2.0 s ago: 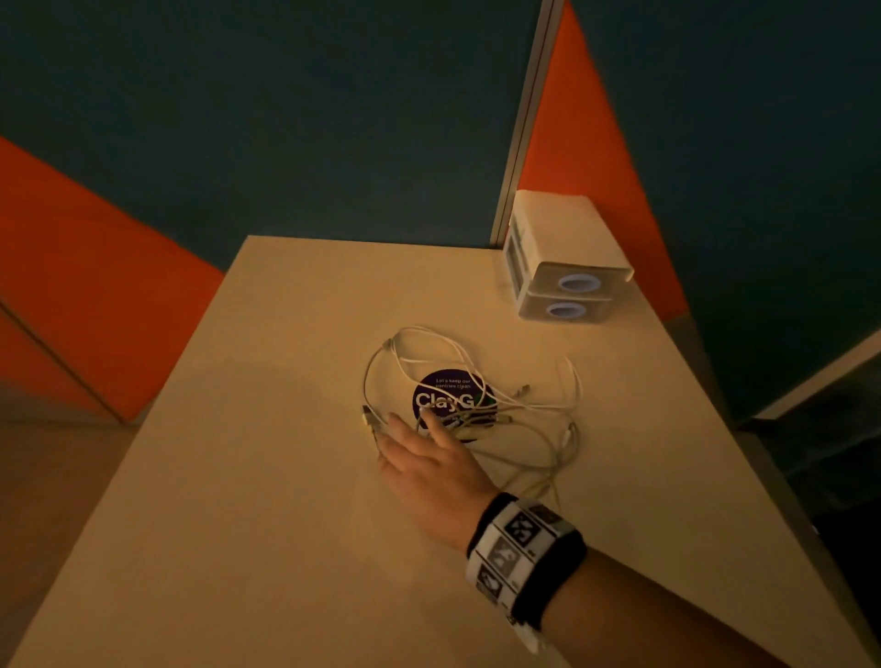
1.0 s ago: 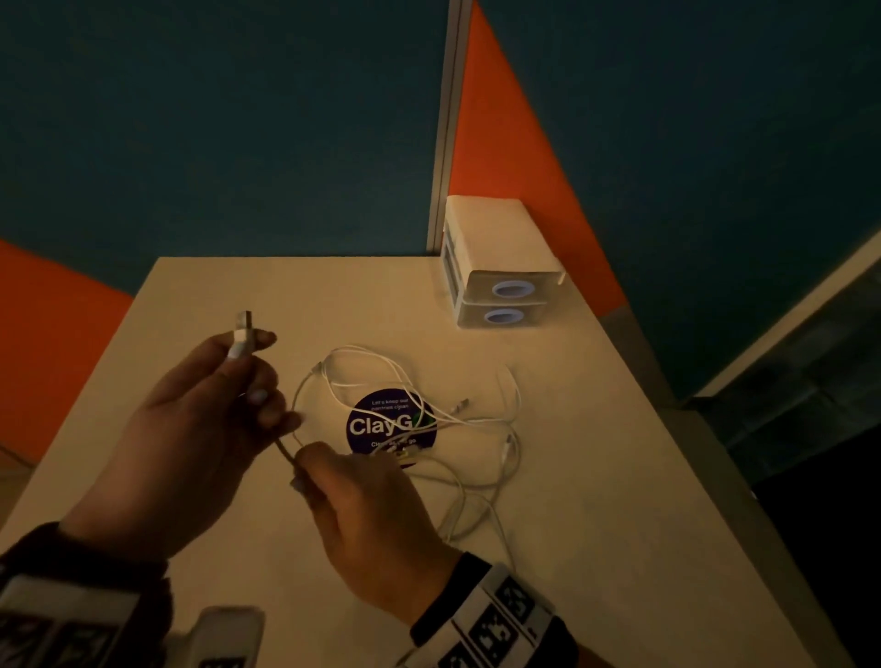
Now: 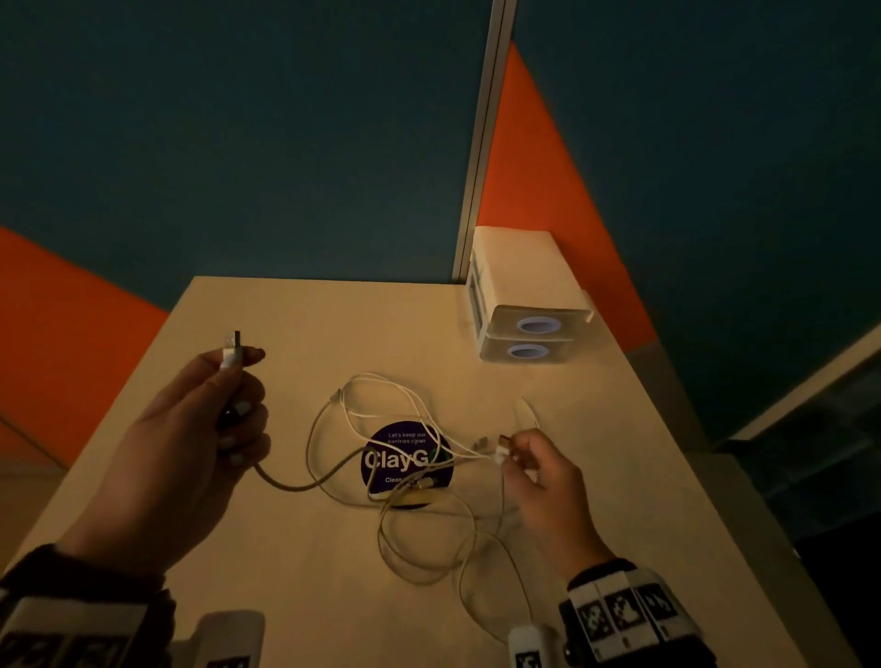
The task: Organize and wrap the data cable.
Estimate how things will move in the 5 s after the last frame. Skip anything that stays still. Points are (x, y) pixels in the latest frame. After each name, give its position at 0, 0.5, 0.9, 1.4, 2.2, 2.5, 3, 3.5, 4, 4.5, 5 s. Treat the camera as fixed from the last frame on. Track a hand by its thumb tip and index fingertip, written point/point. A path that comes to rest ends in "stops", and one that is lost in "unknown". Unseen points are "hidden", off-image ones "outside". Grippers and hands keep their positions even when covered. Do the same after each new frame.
bunch of white USB data cables: (410, 482) (389, 503) (365, 446) (338, 457) (306, 464) (317, 472) (343, 469) (307, 484) (291, 482) (297, 492) (347, 454)
left hand: (229, 358)/(264, 352) (405, 418)/(410, 397) (275, 346)/(313, 364) (175, 316)/(221, 351) (217, 333)/(253, 340) (292, 338)/(320, 338) (336, 375)/(367, 379) (225, 343)/(255, 374) (122, 314)/(159, 343) (168, 323)/(218, 349) (315, 317)/(354, 338)
right hand: (498, 457)/(500, 461) (387, 420)/(379, 409) (362, 481)/(344, 451) (477, 424)/(459, 407) (492, 359)/(494, 357) (464, 343)/(442, 308) (369, 344)/(347, 339) (361, 450)/(376, 467) (455, 447)/(461, 462) (451, 478)/(453, 470) (441, 371)/(430, 377)

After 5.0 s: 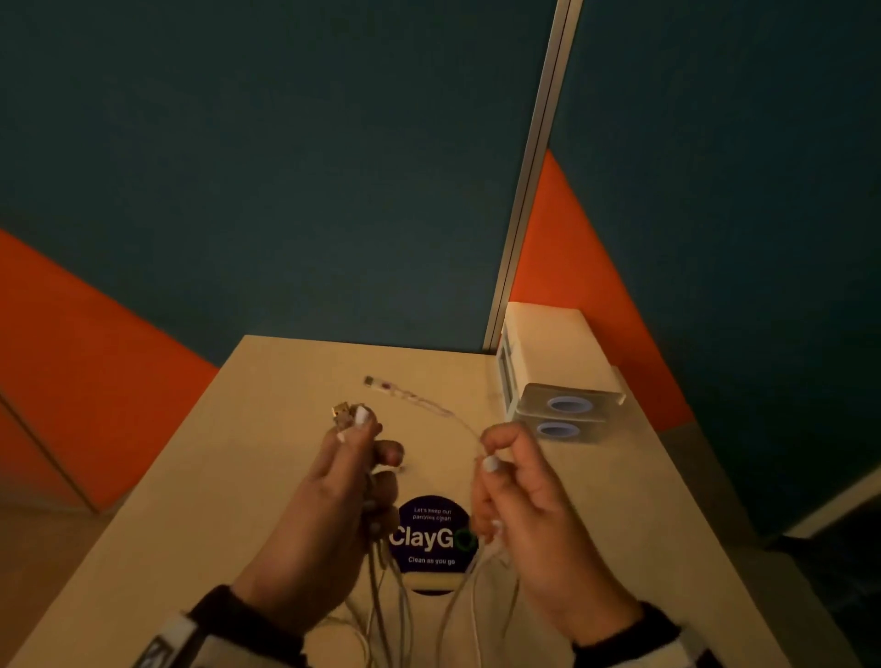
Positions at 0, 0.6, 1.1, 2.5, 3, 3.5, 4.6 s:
bunch of white USB data cables: (385, 544) (392, 516) (410, 551) (392, 494) (350, 663) (409, 530) (375, 479)
left hand: (368, 409)/(397, 423) (371, 406)/(381, 454) (325, 391)/(338, 417) (173, 286)/(181, 318) (374, 381)/(391, 400) (464, 529)/(459, 541) (390, 391)/(420, 410)
right hand: (478, 462)/(468, 470) (361, 556)/(380, 466) (444, 596)/(433, 627) (455, 544)/(469, 592) (440, 613)/(449, 618) (454, 524)/(487, 534) (412, 505)/(421, 519)

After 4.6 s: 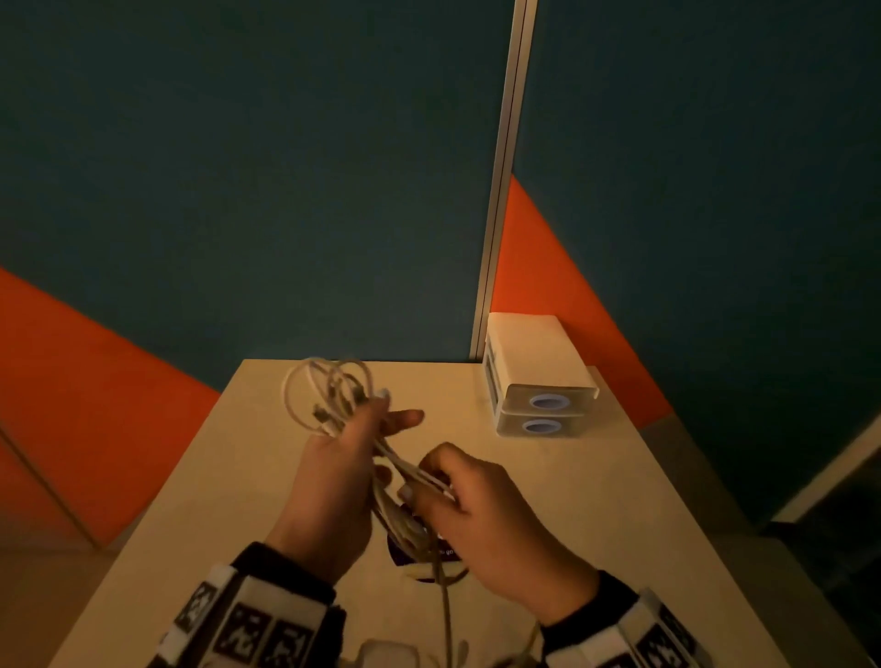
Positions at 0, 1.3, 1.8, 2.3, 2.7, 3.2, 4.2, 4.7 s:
bunch of white USB data cables: (374, 461) (350, 472) (329, 431) (384, 469) (341, 446) (356, 446) (335, 456) (382, 456)
left hand: (382, 388)/(408, 402) (348, 369)/(349, 393) (328, 336)/(323, 359) (449, 435)/(436, 441) (368, 387)/(369, 386) (387, 392)/(384, 402) (372, 413)/(368, 396) (421, 408)/(433, 429)
right hand: (406, 480)/(415, 493) (524, 436)/(515, 446) (523, 441)/(512, 461) (493, 374)/(492, 400) (572, 407)/(586, 434) (472, 452)/(493, 438) (558, 423)/(546, 418) (510, 419)/(494, 423)

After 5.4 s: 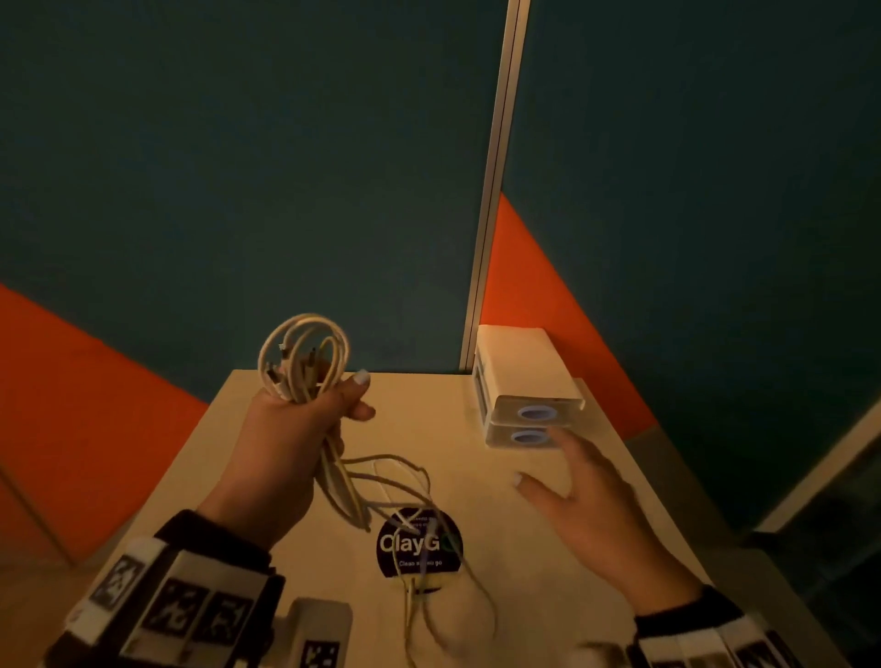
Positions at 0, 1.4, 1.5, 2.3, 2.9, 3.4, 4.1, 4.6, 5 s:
bunch of white USB data cables: (328, 441) (406, 491) (404, 492) (411, 496) (380, 461) (307, 414) (405, 499) (431, 537) (439, 483)
left hand: (367, 378)/(358, 383) (482, 508)/(451, 446) (466, 524)/(453, 451) (481, 466)/(471, 477) (398, 396)/(413, 411) (309, 353)/(301, 359) (440, 517)/(439, 470) (466, 547)/(478, 522) (476, 466)/(461, 414)
right hand: (509, 479)/(539, 420) (410, 471)/(419, 492) (409, 467)/(417, 495) (456, 430)/(445, 426) (403, 484)/(416, 403) (481, 548)/(487, 577) (422, 471)/(430, 466) (469, 474)/(449, 480) (463, 470)/(426, 440)

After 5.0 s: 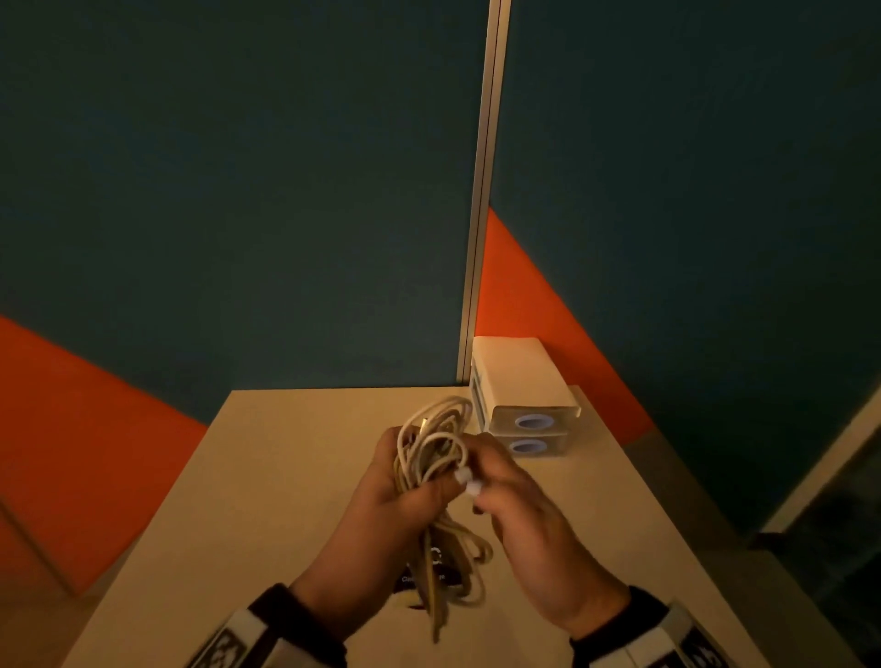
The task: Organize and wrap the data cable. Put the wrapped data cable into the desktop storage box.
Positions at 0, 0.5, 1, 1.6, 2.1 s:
bunch of white USB data cables: (434, 496) (444, 476) (432, 470) (528, 465) (620, 412)
left hand: (469, 477)/(454, 427) (456, 442)/(467, 446) (445, 426)/(444, 453) (503, 403)/(498, 432) (533, 437)/(538, 436)
right hand: (457, 482)/(420, 454) (436, 520)/(421, 446) (436, 505)/(435, 458) (515, 469)/(509, 474) (600, 403)/(592, 405)

